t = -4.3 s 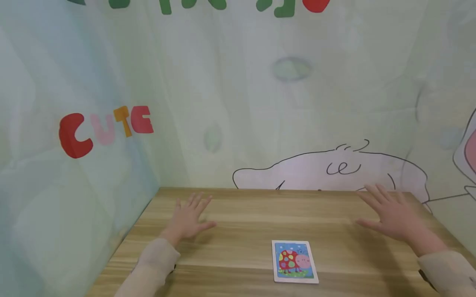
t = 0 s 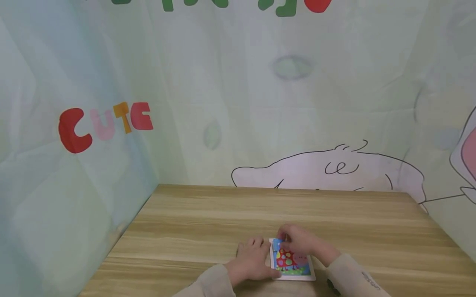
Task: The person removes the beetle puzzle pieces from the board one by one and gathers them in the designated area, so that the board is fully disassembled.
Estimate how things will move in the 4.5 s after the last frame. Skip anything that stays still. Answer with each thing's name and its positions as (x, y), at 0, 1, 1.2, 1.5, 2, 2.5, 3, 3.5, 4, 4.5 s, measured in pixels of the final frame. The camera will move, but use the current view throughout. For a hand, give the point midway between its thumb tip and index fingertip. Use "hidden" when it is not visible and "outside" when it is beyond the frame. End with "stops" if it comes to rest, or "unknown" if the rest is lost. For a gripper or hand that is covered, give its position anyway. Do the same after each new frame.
blue jigsaw piece with red and yellow tip: (277, 245) (289, 234) (298, 228) (312, 221) (324, 222) (326, 226) stops
right hand: (269, 242) (281, 227) (291, 222) (305, 218) (317, 219) (320, 222) stops

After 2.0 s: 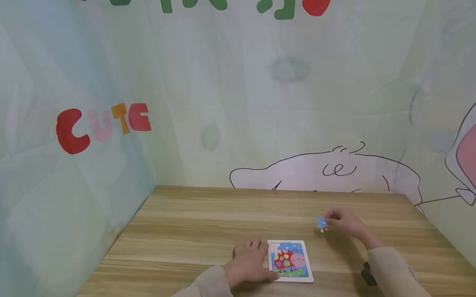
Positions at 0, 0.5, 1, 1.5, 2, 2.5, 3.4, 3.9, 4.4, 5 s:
right hand: (315, 220) (318, 223) (319, 224) (318, 225) (318, 226) (317, 226) (298, 220) (287, 224) (280, 234) (277, 245)

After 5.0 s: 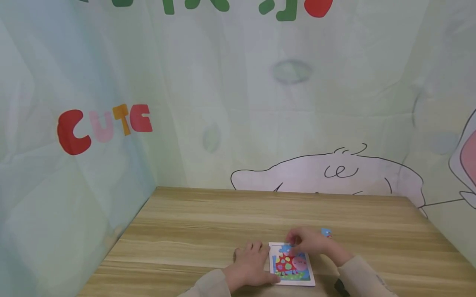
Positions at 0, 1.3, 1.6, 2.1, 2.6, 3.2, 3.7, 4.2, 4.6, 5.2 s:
blue jigsaw piece with red edge: (286, 248) (287, 249) (287, 248) (287, 249) (287, 248) (287, 248) (287, 248) (288, 246) (294, 241) (317, 230)
right hand: (278, 247) (279, 249) (279, 248) (279, 248) (279, 248) (279, 248) (280, 246) (281, 243) (287, 238) (309, 229)

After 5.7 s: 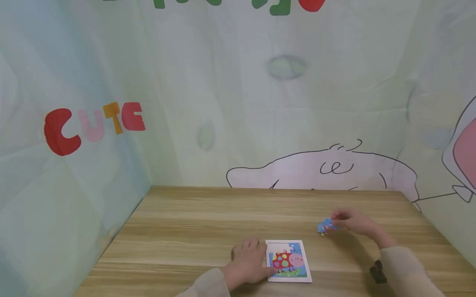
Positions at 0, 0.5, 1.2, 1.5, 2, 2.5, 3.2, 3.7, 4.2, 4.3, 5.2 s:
blue jigsaw piece with red edge: (329, 224) (340, 224) (342, 229) stops
right hand: (320, 222) (331, 221) (334, 225) (333, 226) (333, 226) (333, 226) (333, 225) (331, 219) (315, 220) (311, 221) (286, 240)

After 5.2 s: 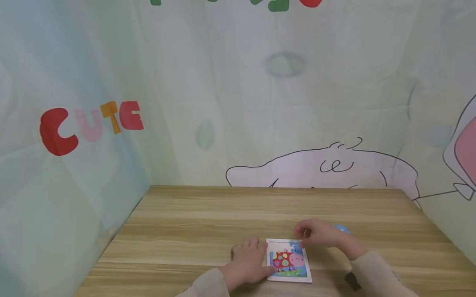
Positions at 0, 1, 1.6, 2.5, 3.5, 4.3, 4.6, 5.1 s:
right hand: (286, 239) (282, 248) (283, 249) (285, 252) (283, 247) (283, 246) stops

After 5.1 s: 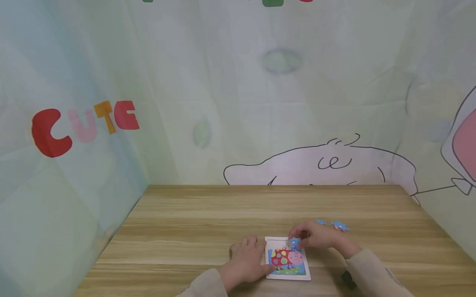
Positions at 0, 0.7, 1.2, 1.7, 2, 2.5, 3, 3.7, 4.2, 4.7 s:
blue jigsaw piece with pink tab: (295, 243) (297, 243) (303, 237) (325, 229) (339, 225) (359, 226) (365, 229) stops
right hand: (283, 242) (287, 242) (292, 235) (314, 224) (329, 221) (347, 220) (353, 222) stops

